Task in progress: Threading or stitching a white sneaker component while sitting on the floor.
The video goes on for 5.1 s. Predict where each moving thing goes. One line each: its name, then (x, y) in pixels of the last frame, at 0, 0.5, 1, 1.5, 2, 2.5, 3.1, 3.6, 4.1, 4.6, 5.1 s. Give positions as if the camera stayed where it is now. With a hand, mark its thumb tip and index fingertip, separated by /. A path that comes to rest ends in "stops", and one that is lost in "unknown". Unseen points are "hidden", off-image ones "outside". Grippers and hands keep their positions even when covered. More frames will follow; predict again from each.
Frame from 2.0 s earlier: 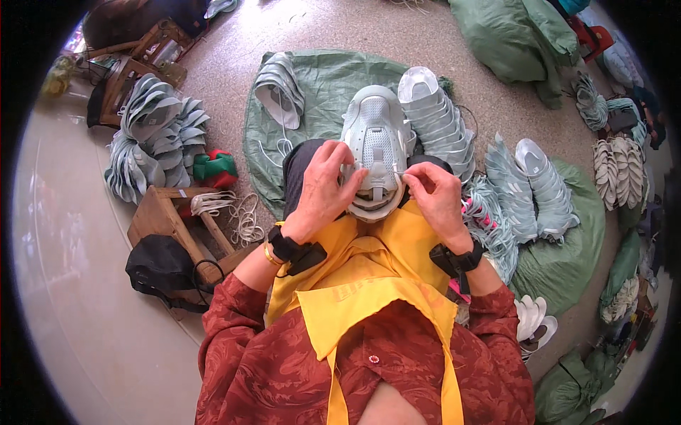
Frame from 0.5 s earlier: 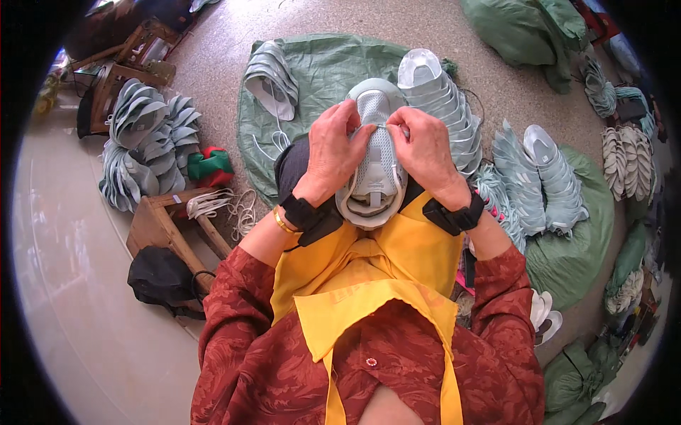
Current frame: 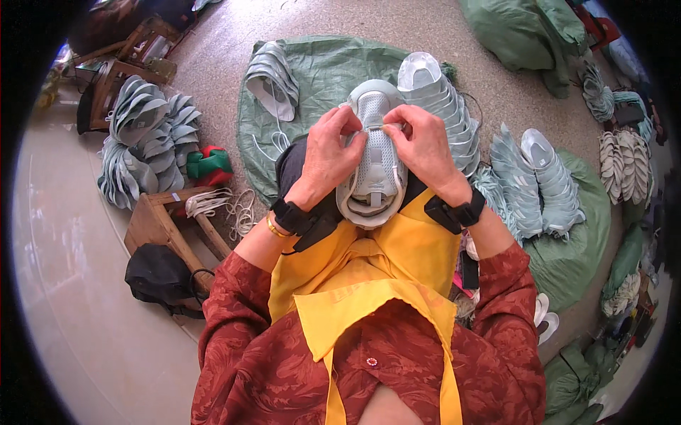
left hand: (362, 132)/(356, 127) (362, 131)/(357, 124) (364, 127)/(363, 121) (337, 118)/(337, 116) (308, 146)/(301, 143) (322, 140)/(318, 133) (303, 135)/(299, 132) (289, 138)/(285, 135) (193, 158)/(193, 158) (101, 183)/(102, 183) (97, 200)/(97, 202)
right hand: (389, 125)/(392, 123) (381, 126)/(382, 119) (380, 122)/(384, 118) (398, 127)/(395, 118) (411, 132)/(408, 124) (415, 133)/(413, 131) (416, 136)/(417, 133) (425, 142)/(425, 142) (493, 163)/(489, 162) (550, 202)/(547, 198) (576, 211)/(574, 205)

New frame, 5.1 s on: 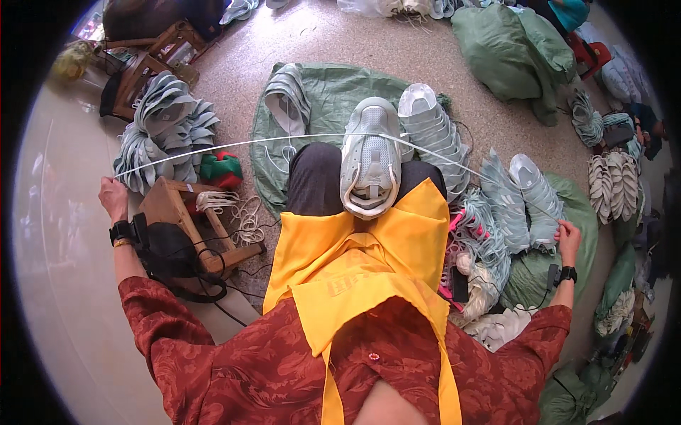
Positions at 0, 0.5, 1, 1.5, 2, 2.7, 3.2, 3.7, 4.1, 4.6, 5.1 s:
left hand: (112, 178)/(111, 180) (115, 176)/(116, 179) (120, 181)/(120, 180) (123, 136)/(121, 138) (321, 194)/(315, 198) (342, 145)/(339, 145) (348, 143)/(345, 141) (350, 143)/(347, 140) (356, 133)/(354, 132) (359, 134)/(355, 133) (362, 136)/(357, 133)
right hand: (562, 224)/(559, 219) (567, 234)/(565, 233) (575, 219)/(573, 220) (576, 202)/(571, 203) (431, 187)/(425, 184) (398, 135)/(393, 127) (398, 135)/(395, 128) (395, 137)/(393, 132) stops

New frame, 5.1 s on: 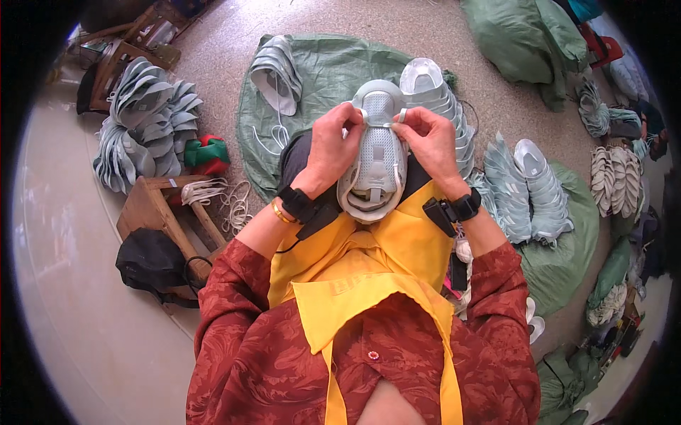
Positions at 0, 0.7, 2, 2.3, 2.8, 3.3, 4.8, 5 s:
left hand: (364, 122)/(358, 119) (361, 121)/(353, 121) (387, 132)/(364, 116) (386, 133)/(363, 117) (387, 130)/(362, 118) (361, 140)/(362, 119) (360, 128)/(358, 123) (361, 135)/(355, 127)
right hand: (396, 125)/(398, 121) (399, 127)/(406, 121) (406, 136)/(404, 127) (406, 134)/(403, 131) (401, 135)/(398, 130) (395, 130)/(397, 129) (371, 130)/(375, 126) (379, 143)/(383, 142)

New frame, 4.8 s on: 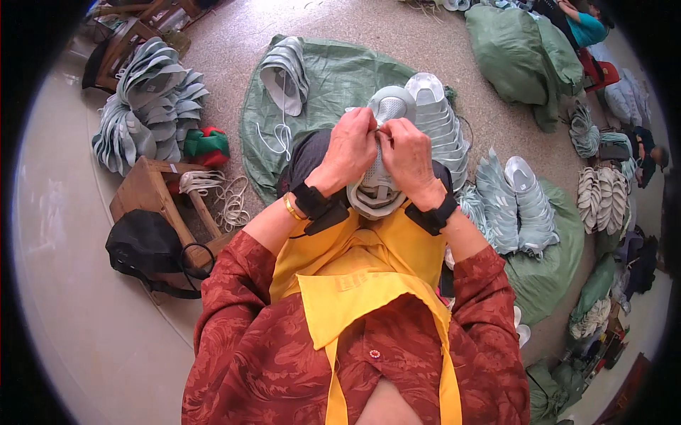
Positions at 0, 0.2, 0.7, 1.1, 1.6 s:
pale flat shoelace: (381, 129) (384, 131) (420, 174) (428, 157) (440, 135)
left hand: (370, 130)/(369, 125) (371, 136)/(367, 129) (394, 162)/(401, 151) (414, 146)/(413, 143) (431, 142)/(429, 143)
right hand: (381, 134)/(385, 130) (388, 146)/(392, 145) (442, 222)/(448, 223) (463, 147)/(461, 140) (461, 115)/(449, 114)

